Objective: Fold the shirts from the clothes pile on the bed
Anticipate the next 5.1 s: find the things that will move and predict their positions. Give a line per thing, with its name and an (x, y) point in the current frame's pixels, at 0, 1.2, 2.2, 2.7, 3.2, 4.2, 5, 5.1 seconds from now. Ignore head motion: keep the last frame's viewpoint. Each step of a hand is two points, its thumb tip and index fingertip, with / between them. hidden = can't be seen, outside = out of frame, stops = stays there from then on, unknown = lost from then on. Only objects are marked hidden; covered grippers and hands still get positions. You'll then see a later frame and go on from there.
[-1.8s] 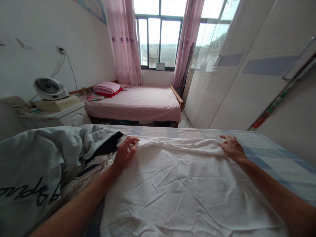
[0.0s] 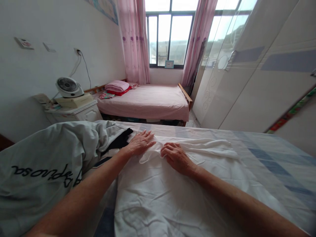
white T-shirt with pink print: (180, 188) (189, 184) (193, 183) (190, 184) (187, 186) (186, 188) (180, 196) (179, 193)
left hand: (154, 143)/(154, 135) (173, 145)/(173, 149) (167, 145)/(169, 140) (167, 145)/(168, 140) (167, 145)/(168, 140) (152, 147)/(151, 139) (140, 163)/(145, 161) (140, 156)/(145, 157)
right hand: (169, 157)/(162, 158) (204, 152)/(199, 151) (227, 143)/(228, 148) (228, 143)/(228, 146) (216, 150)/(219, 144) (186, 151)/(184, 143) (165, 156)/(162, 152) (167, 151)/(163, 150)

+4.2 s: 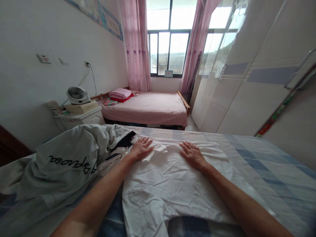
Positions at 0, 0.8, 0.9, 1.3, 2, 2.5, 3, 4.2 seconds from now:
white T-shirt with pink print: (180, 181) (174, 185) (173, 183) (171, 178) (177, 179) (182, 178) (180, 177) (182, 158)
left hand: (152, 147)/(151, 141) (142, 159)/(146, 158) (142, 153)/(146, 154) (144, 143)/(144, 137) (143, 151)/(151, 146) (141, 148)/(148, 144) (112, 211)/(140, 200) (141, 149)/(139, 148)
right hand: (181, 150)/(180, 144) (163, 153)/(160, 151) (164, 150)/(161, 149) (164, 145)/(165, 139) (191, 150)/(186, 143) (225, 156)/(223, 157) (244, 206)/(235, 197) unknown

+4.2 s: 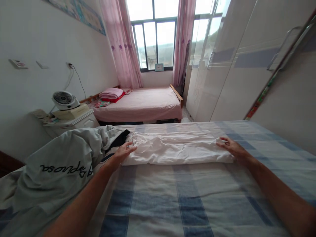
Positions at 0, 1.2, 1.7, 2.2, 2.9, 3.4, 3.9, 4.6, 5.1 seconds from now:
left hand: (136, 145)/(135, 145) (131, 154)/(128, 149) (130, 156)/(130, 149) (136, 147)/(135, 142) (133, 150)/(137, 144) (133, 152)/(138, 145) (133, 150)/(136, 147) (134, 147)/(136, 147) (142, 141)/(141, 143)

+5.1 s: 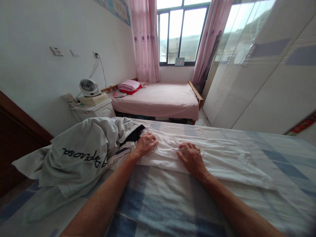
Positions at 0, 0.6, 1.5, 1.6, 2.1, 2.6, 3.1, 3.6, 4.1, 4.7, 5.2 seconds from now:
left hand: (157, 140)/(156, 142) (160, 141)/(164, 135) (164, 148)/(155, 137) (163, 148)/(155, 137) (182, 144)/(182, 137) (181, 145)/(182, 146) (185, 143)/(187, 145) (183, 142)/(184, 143) stops
right hand: (178, 152)/(179, 148) (175, 153)/(173, 141) (169, 161)/(171, 147) (170, 160)/(170, 146) (211, 146)/(209, 139) (215, 147)/(212, 141) (200, 146)/(196, 146) (200, 146)/(196, 146) (199, 146)/(196, 146) (198, 147)/(196, 145) (198, 144)/(198, 146)

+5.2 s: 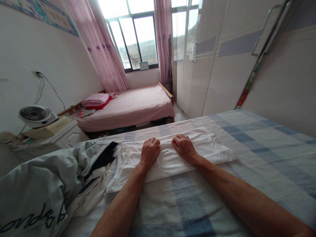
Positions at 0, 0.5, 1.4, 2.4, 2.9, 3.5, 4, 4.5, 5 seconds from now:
left hand: (158, 145)/(160, 145) (160, 146)/(161, 147) (159, 147)/(163, 141) (159, 147)/(162, 141) (159, 147)/(162, 141) (156, 148)/(157, 143) (119, 162)/(117, 163) (137, 155)/(137, 148) (139, 160)/(140, 151)
right hand: (173, 143)/(174, 144) (175, 146)/(174, 147) (211, 124)/(210, 125) unknown

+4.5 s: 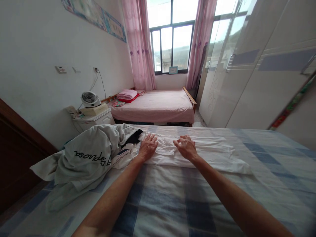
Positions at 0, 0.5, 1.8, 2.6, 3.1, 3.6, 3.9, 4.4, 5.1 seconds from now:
white T-shirt with pink print: (188, 152) (187, 152) hidden (190, 150) (208, 153) (207, 156) (212, 149) (210, 152) (207, 152)
right hand: (175, 141)/(176, 144) (176, 141)/(175, 144) (164, 150)/(165, 142) (196, 134)/(190, 133) (233, 142)/(220, 142) (215, 147)/(216, 143) (221, 138)/(221, 132) (228, 147)/(230, 135) (213, 154)/(215, 146)

